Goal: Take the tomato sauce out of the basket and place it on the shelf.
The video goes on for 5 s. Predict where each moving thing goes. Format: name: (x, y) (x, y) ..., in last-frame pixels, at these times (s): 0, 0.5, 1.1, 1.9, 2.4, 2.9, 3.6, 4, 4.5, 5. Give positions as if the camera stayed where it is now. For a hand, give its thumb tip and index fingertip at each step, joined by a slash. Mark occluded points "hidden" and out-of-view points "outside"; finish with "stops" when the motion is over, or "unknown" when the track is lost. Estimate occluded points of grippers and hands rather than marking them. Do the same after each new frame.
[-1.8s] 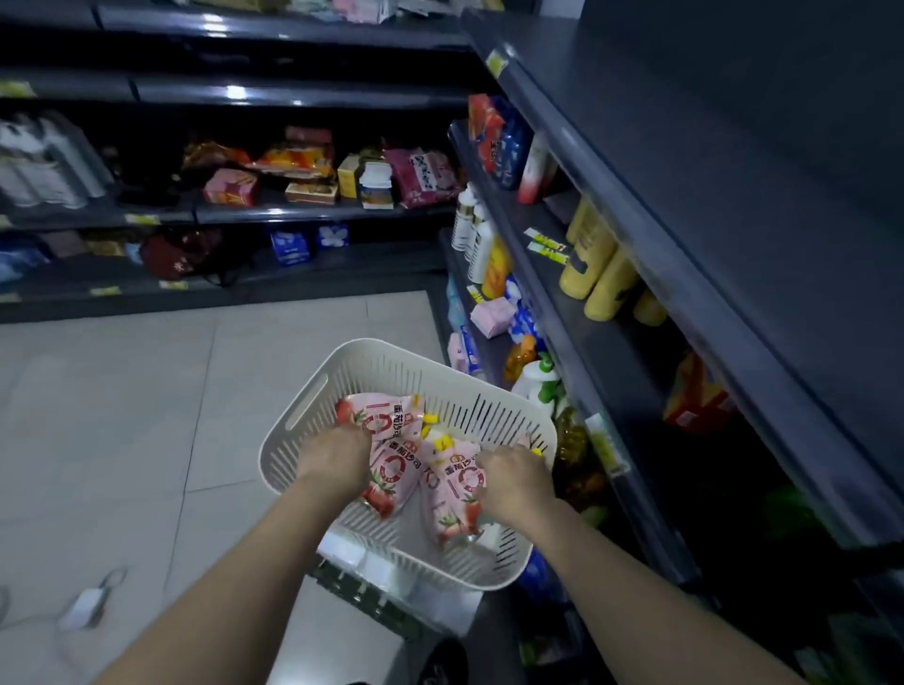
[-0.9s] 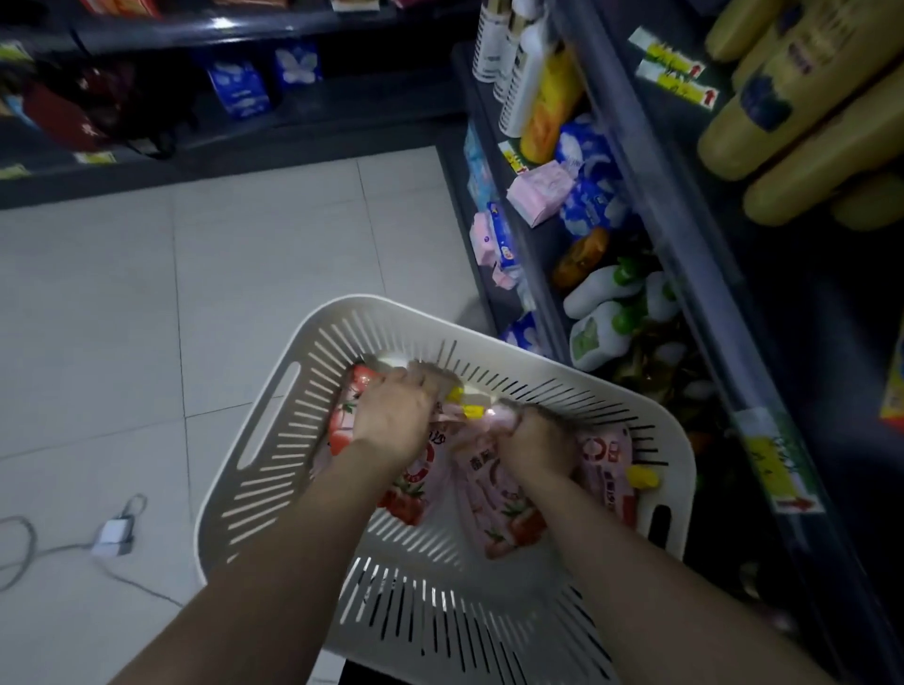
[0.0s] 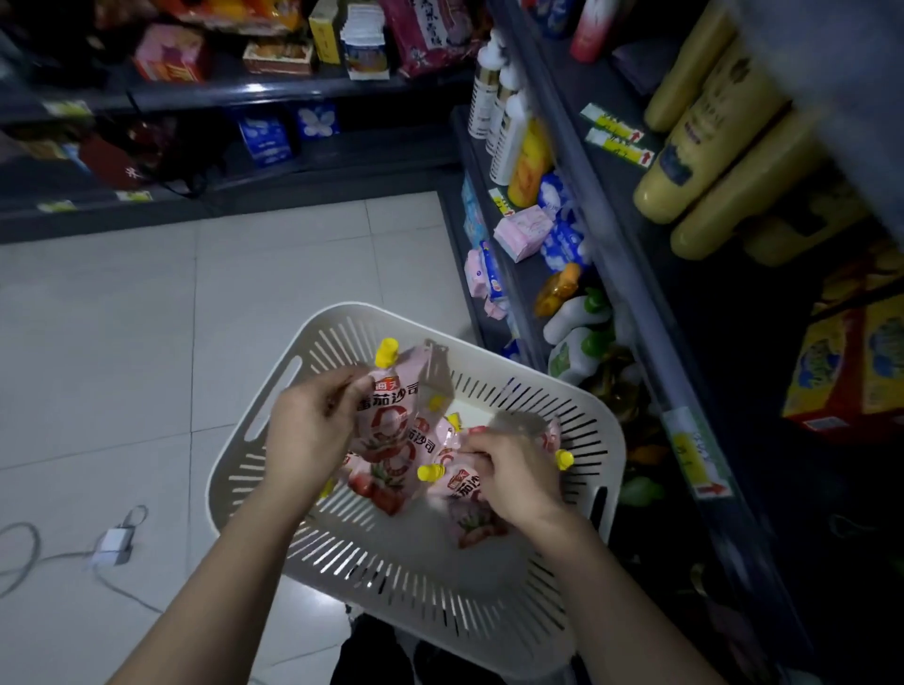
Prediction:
pink tomato sauce pouch with yellow cap: (388, 410) (390, 441) outside hidden hidden hidden hidden hidden hidden hidden
pink tomato sauce pouch with yellow cap: (465, 477) (519, 475) outside hidden hidden hidden hidden hidden hidden hidden
left hand: (370, 374)/(376, 372) (359, 390)/(382, 403) unknown
right hand: (463, 449)/(453, 445) (570, 468)/(560, 469) unknown

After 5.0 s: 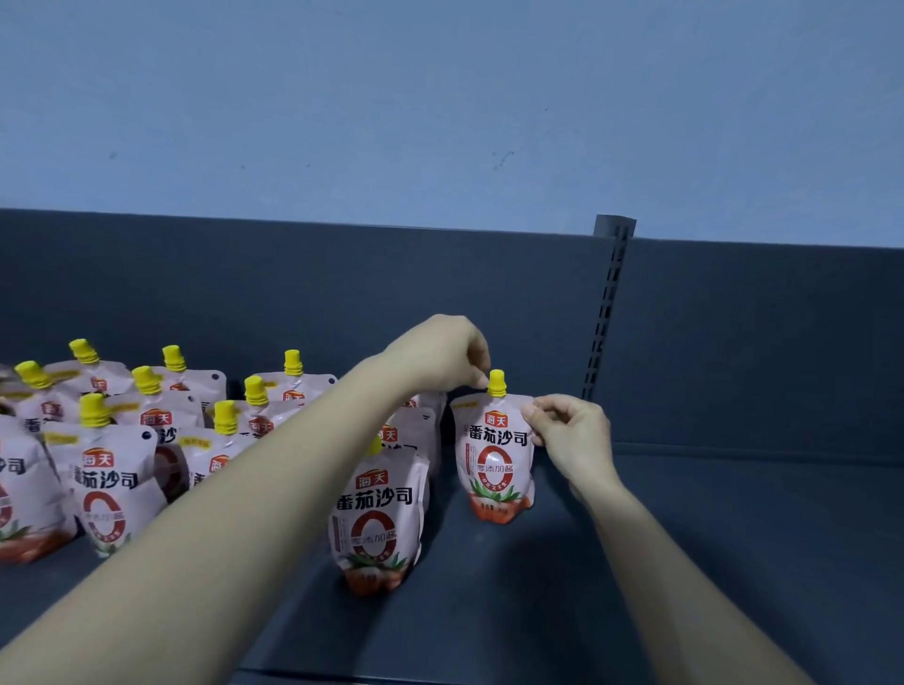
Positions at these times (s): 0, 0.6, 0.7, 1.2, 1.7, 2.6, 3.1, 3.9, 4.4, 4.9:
pink tomato sauce pouch with yellow cap: (376, 516) (371, 519) (368, 519) (368, 518) (366, 525) (312, 571) hidden hidden hidden hidden
left hand: (488, 380)/(485, 375) (386, 454)/(367, 436) (376, 443)/(371, 436) (366, 435)/(376, 435) (363, 440)/(373, 412) outside unknown
right hand: (523, 406)/(526, 407) (530, 407)/(529, 406) (532, 407)/(529, 406) (530, 410)/(527, 407) (514, 415)/(549, 377) outside outside outside outside outside

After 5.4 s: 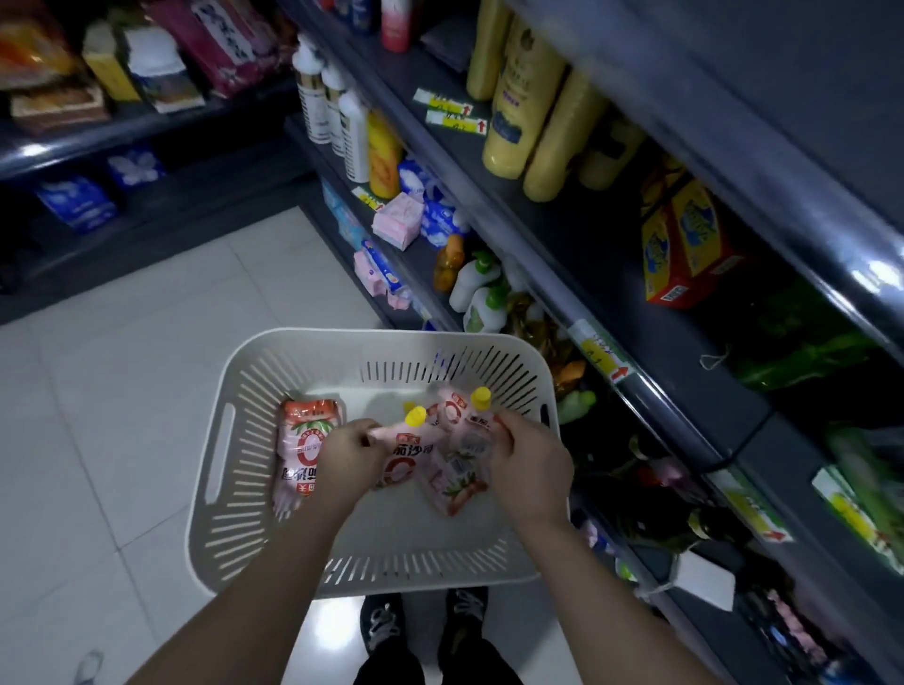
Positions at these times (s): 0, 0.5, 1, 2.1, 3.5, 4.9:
pink tomato sauce pouch with yellow cap: (403, 451) (439, 478) (437, 513) (382, 449) (444, 473) outside
pink tomato sauce pouch with yellow cap: (463, 421) (557, 442) (525, 502) (412, 452) (555, 448) outside
left hand: (384, 445)/(390, 448) (413, 448)/(415, 459) (397, 467)/(407, 450) (368, 450)/(373, 453) (399, 408)/(423, 427) outside
right hand: (500, 425)/(491, 424) (639, 472)/(618, 462) (589, 507)/(593, 544) (387, 460)/(399, 460) (642, 467)/(640, 475) unknown

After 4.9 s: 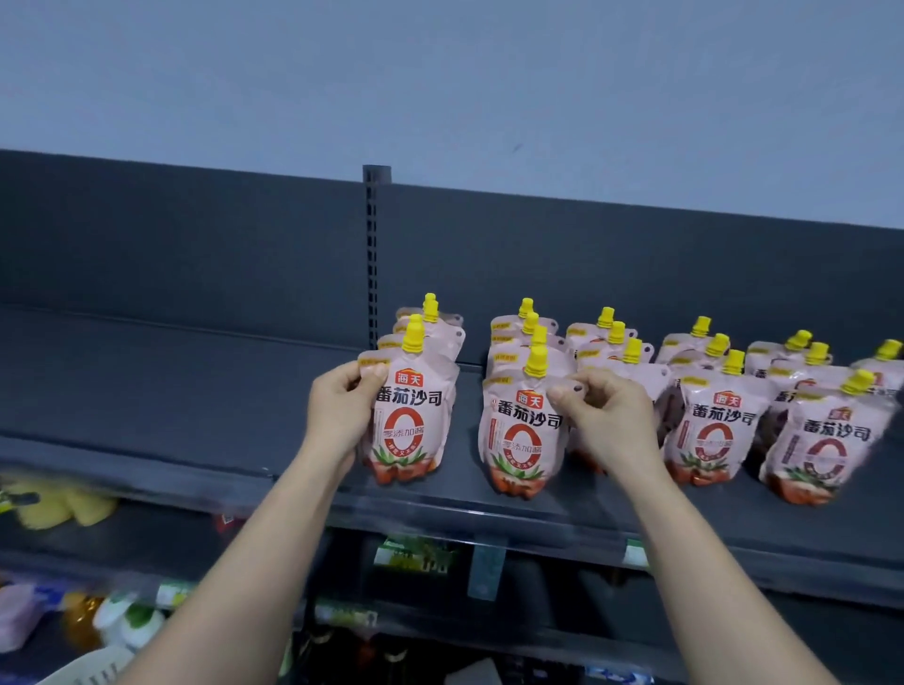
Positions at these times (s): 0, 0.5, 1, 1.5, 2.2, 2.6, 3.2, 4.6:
left hand: (381, 368)/(392, 381) (386, 375)/(397, 378) (389, 395)/(395, 388) (394, 394)/(401, 387) (304, 510)/(287, 472) outside outside outside
right hand: (553, 387)/(559, 401) (552, 394)/(553, 400) (563, 403)/(565, 408) (563, 400)/(563, 395) (480, 474)/(482, 429) outside/(235, 656) outside outside

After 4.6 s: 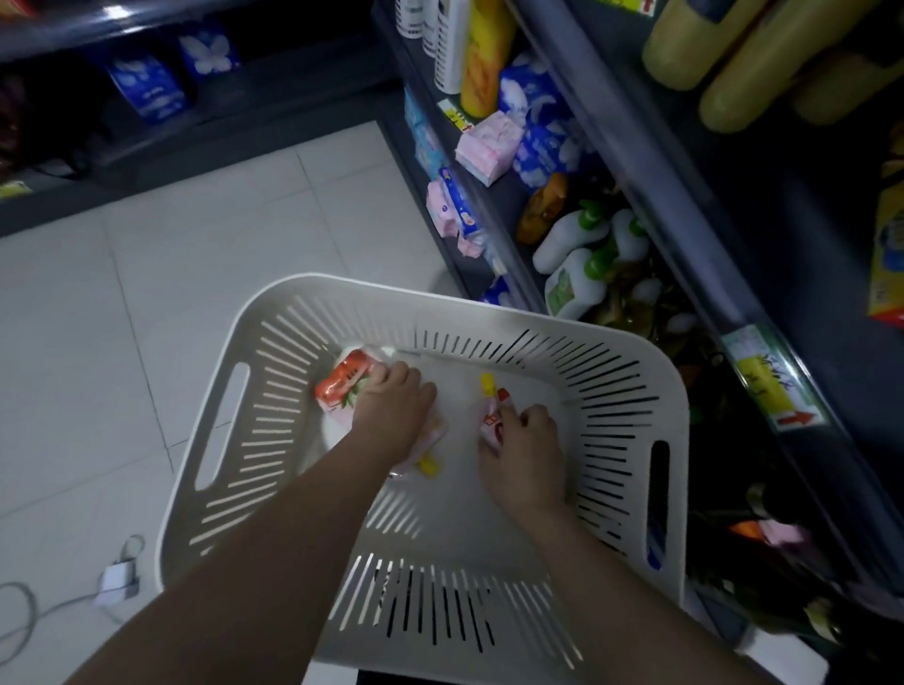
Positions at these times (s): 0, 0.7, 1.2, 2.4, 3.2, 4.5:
pink tomato sauce pouch with yellow cap: (370, 403) (399, 480) (430, 522) hidden hidden hidden
pink tomato sauce pouch with yellow cap: (496, 421) (496, 427) (538, 476) hidden hidden hidden
left hand: (440, 426)/(412, 407) (415, 445)/(416, 442) (405, 499)/(415, 525) unknown
right hand: (481, 436)/(501, 399) (512, 417)/(521, 443) (579, 482)/(564, 468) unknown

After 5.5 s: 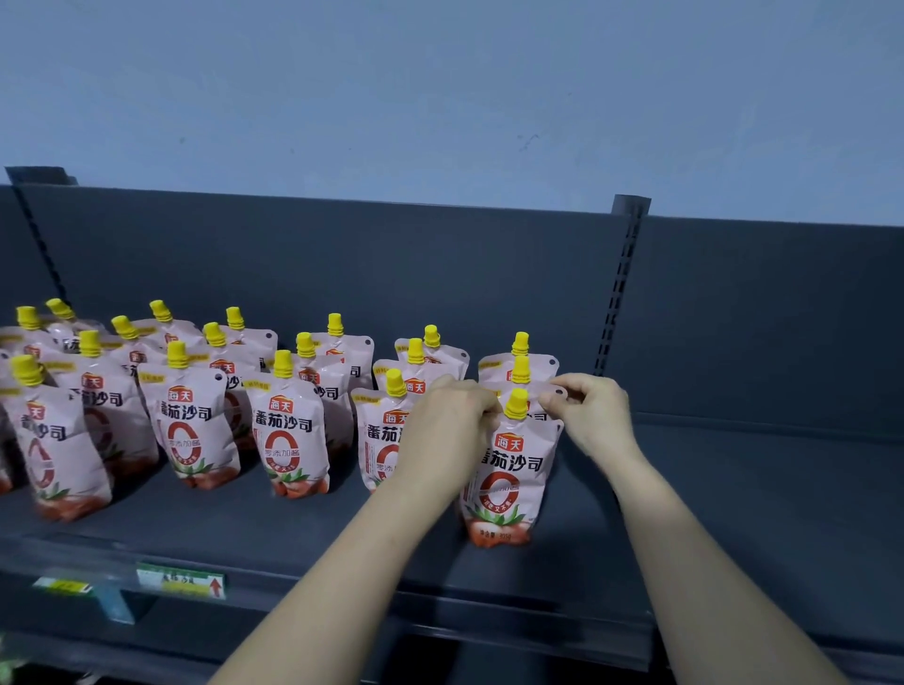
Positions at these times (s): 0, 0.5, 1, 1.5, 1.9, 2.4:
left hand: (487, 406)/(499, 409) (486, 398)/(498, 403) (493, 400)/(495, 390) (526, 419)/(508, 409) (521, 405)/(506, 411) (522, 407)/(507, 408)
right hand: (544, 396)/(539, 390) (541, 393)/(535, 387) (552, 382)/(547, 377) stops

